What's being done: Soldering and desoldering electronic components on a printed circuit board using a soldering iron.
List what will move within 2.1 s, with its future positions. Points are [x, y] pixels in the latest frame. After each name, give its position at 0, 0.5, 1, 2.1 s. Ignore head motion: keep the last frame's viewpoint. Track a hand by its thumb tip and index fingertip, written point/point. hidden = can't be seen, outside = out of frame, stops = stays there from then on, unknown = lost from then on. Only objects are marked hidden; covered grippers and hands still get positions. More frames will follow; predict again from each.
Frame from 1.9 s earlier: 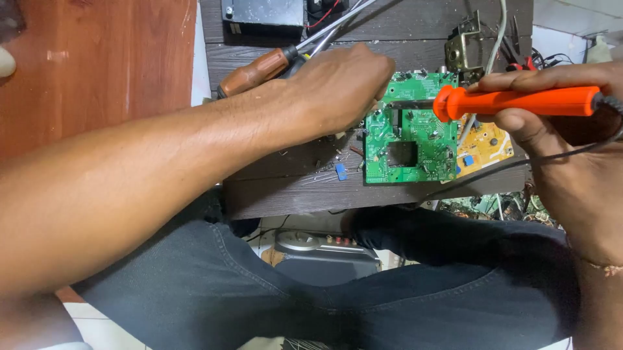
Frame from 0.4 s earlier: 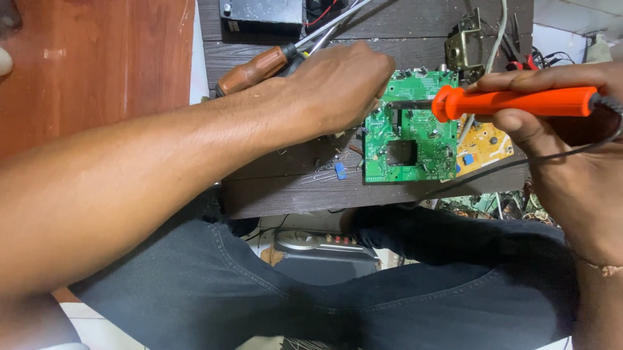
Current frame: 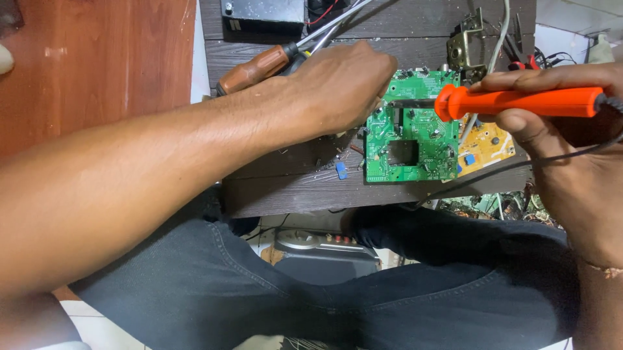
orange soldering iron: [508, 103] [511, 102] [507, 103] [551, 93]
left hand: [356, 89]/[362, 97] [360, 88]/[362, 93] [367, 83]/[362, 94] [370, 78]/[366, 94]
right hand: [505, 101]/[527, 82] [509, 99]/[521, 83] [501, 93]/[515, 82] [559, 97]/[568, 67]

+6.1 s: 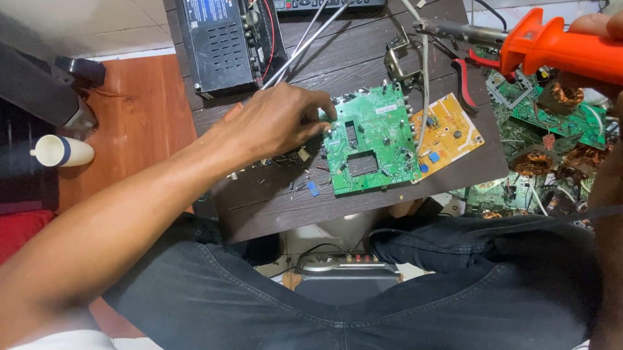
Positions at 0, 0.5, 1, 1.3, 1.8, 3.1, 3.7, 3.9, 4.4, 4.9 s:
orange soldering iron: hidden hidden [525, 76] [460, 106] [406, 114] [398, 115] [388, 120] stops

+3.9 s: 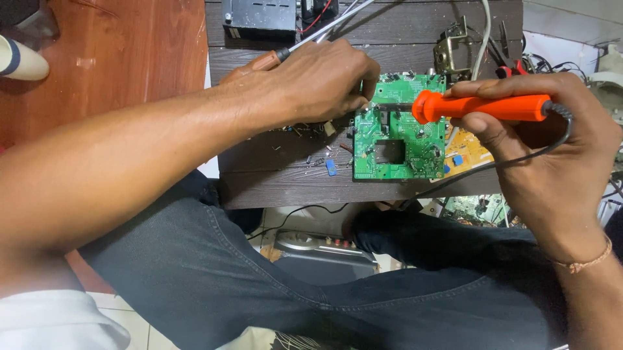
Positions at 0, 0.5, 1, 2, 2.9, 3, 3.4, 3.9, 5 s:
left hand: [361, 100]/[361, 101] [361, 100]/[360, 100] [364, 102]/[361, 100] [366, 93]/[360, 96] [340, 83]/[358, 93] [348, 85]/[362, 94] [343, 89]/[356, 100] [347, 88]/[353, 101] [363, 98]/[359, 102]
right hand: [465, 111]/[489, 91] [465, 108]/[488, 92] [464, 111]/[489, 91] [476, 108]/[503, 89] [470, 110]/[495, 88] [466, 110]/[488, 89] [466, 107]/[488, 93] [465, 108]/[489, 92] [467, 112]/[495, 89]

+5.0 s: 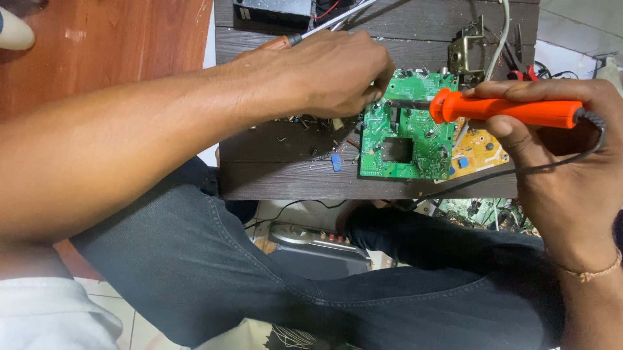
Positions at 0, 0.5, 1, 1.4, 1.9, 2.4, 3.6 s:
orange soldering iron: [492, 110] [489, 110] [488, 110] [487, 109] [492, 108] [496, 107] [516, 104]
left hand: [376, 92]/[371, 96] [376, 95]/[374, 97] [377, 96]/[377, 95] [378, 95]/[376, 96] [375, 92]/[375, 96] [381, 92]/[377, 94] [371, 95]/[354, 81]
right hand: [492, 113]/[523, 92] [490, 112]/[518, 93] [487, 112]/[517, 93] [489, 114]/[517, 96] [495, 114]/[523, 93] [501, 102]/[518, 92] [517, 103]/[539, 82]

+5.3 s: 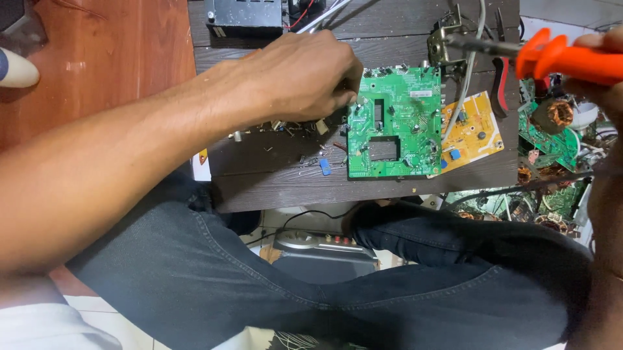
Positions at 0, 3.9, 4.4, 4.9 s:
orange soldering iron: [565, 59] hidden hidden [549, 64]
left hand: [352, 97]/[343, 100] [310, 137]/[328, 135] [319, 138]/[315, 142] [330, 99]/[331, 103]

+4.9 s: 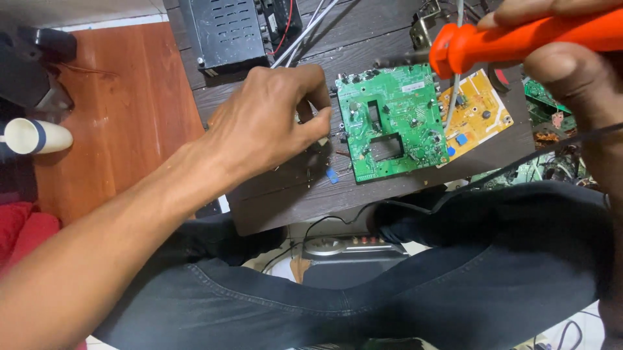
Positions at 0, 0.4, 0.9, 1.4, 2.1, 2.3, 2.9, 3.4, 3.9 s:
orange soldering iron: [516, 42] [486, 78] [468, 93] [458, 97] [450, 104] [449, 104] [447, 106] [448, 110] [435, 113]
left hand: [317, 112]/[319, 116] [344, 117]/[345, 116] [345, 114]/[346, 113] [344, 119]/[345, 121] [335, 114]/[350, 110] [341, 110]/[354, 107] [338, 105]/[359, 100] [330, 103]/[351, 107] [332, 96]/[344, 108]
right hand: [543, 44]/[507, 12] [478, 91]/[473, 56] [461, 101]/[451, 76] [454, 105]/[446, 80] [456, 109]/[444, 86] [460, 105]/[452, 82] [466, 103]/[462, 78] [464, 113]/[462, 83] [446, 115]/[451, 90]

